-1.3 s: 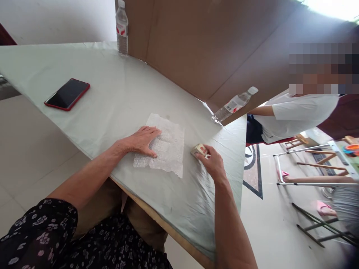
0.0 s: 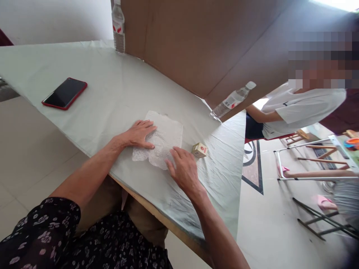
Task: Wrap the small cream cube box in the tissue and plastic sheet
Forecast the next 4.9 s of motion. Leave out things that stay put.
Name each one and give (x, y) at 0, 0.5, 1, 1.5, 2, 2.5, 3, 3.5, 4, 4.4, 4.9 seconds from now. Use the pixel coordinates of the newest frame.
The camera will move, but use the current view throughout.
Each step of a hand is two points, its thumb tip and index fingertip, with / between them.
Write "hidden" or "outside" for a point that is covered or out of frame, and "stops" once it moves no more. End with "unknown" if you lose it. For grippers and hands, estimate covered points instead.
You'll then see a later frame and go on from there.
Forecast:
small cream cube box: (199, 151) (199, 151) (199, 151) (162, 140) (161, 140) (162, 141) (162, 141) (162, 147) hidden hidden hidden
white translucent plastic wrapping sheet: (161, 140) (161, 140) (161, 140) (161, 140) (161, 140) (161, 140) (168, 135) (170, 138) (168, 135) (164, 135) (167, 136)
left hand: (154, 147)/(157, 129) (153, 146)/(156, 129) (147, 132)/(153, 123) (146, 134)/(152, 128) (146, 134)/(152, 129) (148, 150)/(155, 138) (160, 138)/(157, 139) (161, 140)/(160, 141) (161, 140)/(158, 141) (143, 137)/(144, 131) (152, 140)/(145, 139)
right hand: (168, 161)/(167, 153) (161, 173)/(157, 166) (198, 154)/(202, 145) (161, 145)/(162, 133) (161, 147)/(162, 134) (162, 170)/(160, 164) (172, 139)/(172, 141) (169, 142)/(169, 145) (161, 148)/(158, 146) (158, 148)/(156, 143) (156, 147)/(155, 144)

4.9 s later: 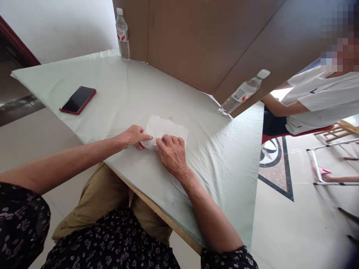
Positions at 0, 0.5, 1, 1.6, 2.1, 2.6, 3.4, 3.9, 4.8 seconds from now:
white translucent plastic wrapping sheet: (163, 132) (165, 130) (170, 132) (173, 140) (174, 140) (168, 134) stops
left hand: (154, 139)/(148, 137) (151, 139)/(146, 137) (157, 134)/(155, 133) (162, 144)/(164, 143) (163, 146)/(166, 144) (164, 147)/(167, 148) (164, 146)/(163, 141) (161, 144)/(163, 140) (163, 151)/(168, 138)
right hand: (158, 145)/(157, 142) (158, 145)/(157, 143) (158, 146)/(157, 143) (184, 151)/(187, 146) (175, 147)/(187, 137) (169, 140)/(183, 129) (171, 153)/(171, 132) (162, 159)/(171, 138) (168, 155)/(168, 143)

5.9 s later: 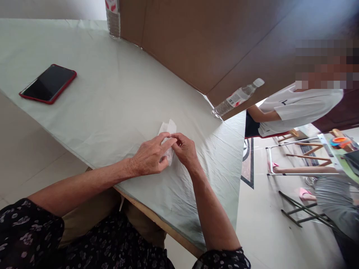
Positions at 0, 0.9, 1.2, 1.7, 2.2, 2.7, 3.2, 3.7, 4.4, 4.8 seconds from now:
small cream cube box: hidden hidden hidden hidden hidden (164, 148) (163, 145) (165, 146) (164, 140) (161, 137)
white translucent plastic wrapping sheet: (168, 137) (168, 139) (170, 138) (163, 156) (157, 155) (167, 143) (164, 139) (163, 142) (162, 141) (159, 139)
left hand: (163, 155)/(174, 141) (163, 156)/(169, 153) (162, 155)/(169, 149) (157, 154)/(166, 141) (152, 154)/(165, 146) (166, 136)/(159, 141) (166, 141)/(164, 126) (164, 143)/(165, 127) (162, 135)/(164, 122) (162, 131)/(165, 122)
right hand: (171, 141)/(168, 138) (166, 129)/(170, 131) (171, 128)/(172, 130) (169, 162)/(161, 156) (166, 159)/(156, 153) (166, 144)/(168, 130) (170, 138)/(171, 131) (170, 139)/(171, 133) (171, 124)/(172, 120) (166, 136)/(161, 133)

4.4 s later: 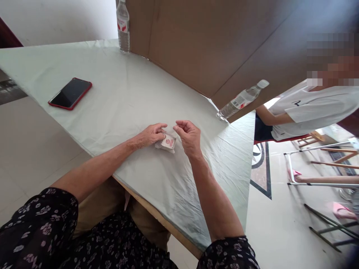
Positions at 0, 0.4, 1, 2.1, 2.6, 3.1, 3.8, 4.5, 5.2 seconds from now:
small cream cube box: (168, 142) (165, 139) (168, 138) (169, 140) (167, 138) (169, 140) (164, 149) (164, 145) (166, 143)
white translucent plastic wrapping sheet: (166, 143) (164, 140) (167, 138) (167, 141) (165, 141) (168, 137) (170, 138) (173, 133) (168, 131)
left hand: (166, 137)/(168, 125) (166, 133)/(169, 125) (161, 143)/(166, 122) (156, 129)/(158, 124) (164, 136)/(165, 128) (167, 142)/(169, 128) (167, 134)/(168, 132) (163, 129)/(162, 126) (154, 121)/(152, 123)
right hand: (174, 126)/(175, 122) (170, 138)/(165, 135) (165, 145)/(174, 126) (177, 139)/(178, 133) (168, 137)/(169, 134) (173, 123)/(171, 126) (184, 104)/(183, 109) (186, 130)/(184, 133) (185, 129)/(184, 133)

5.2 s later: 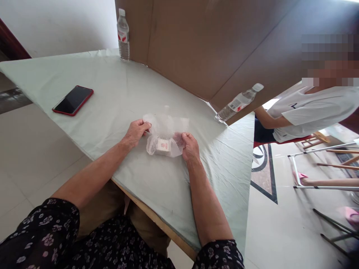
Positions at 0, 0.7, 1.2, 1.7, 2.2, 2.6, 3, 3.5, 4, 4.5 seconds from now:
small cream cube box: (163, 146) (163, 146) (163, 146) (163, 146) (163, 146) (164, 145) (176, 144) (209, 162) stops
white translucent plastic wrapping sheet: (166, 134) (166, 139) (163, 138) (161, 152) (163, 150) (160, 151) stops
left hand: (152, 125)/(150, 127) (156, 128)/(153, 127) (150, 138)/(148, 142) (141, 141)/(139, 136) (143, 137)/(148, 129) (155, 150)/(161, 138) (158, 158)/(162, 139) (157, 158)/(161, 141) (158, 158)/(160, 140) (164, 149)/(167, 139)
right hand: (182, 132)/(182, 136) (188, 132)/(189, 131) (179, 138)/(177, 142) (188, 145)/(187, 144) (184, 143)/(187, 134) (170, 148)/(173, 135) (176, 148)/(177, 138) (209, 164)/(214, 151) (170, 147)/(172, 138) (175, 147)/(176, 139)

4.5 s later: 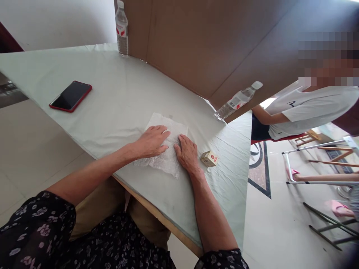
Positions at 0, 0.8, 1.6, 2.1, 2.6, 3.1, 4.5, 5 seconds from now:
small cream cube box: (209, 159) (209, 159) (209, 159) (203, 154) (167, 142) stops
white translucent plastic wrapping sheet: (169, 146) (169, 146) (169, 146) (169, 146) (169, 146) (169, 146) (163, 133) (166, 132)
left hand: (165, 146)/(168, 137) (158, 147)/(160, 138) (155, 150)/(160, 137) (151, 140)/(158, 135) (151, 141)/(158, 138) (151, 141)/(157, 138) (162, 140)/(161, 135) (163, 136)/(160, 137)
right hand: (175, 145)/(176, 137) (175, 145)/(176, 137) (183, 144)/(180, 141) (202, 155)/(204, 146) (165, 148)/(169, 136) (166, 149)/(168, 137) (172, 136)/(171, 139) (171, 138)/(170, 140)

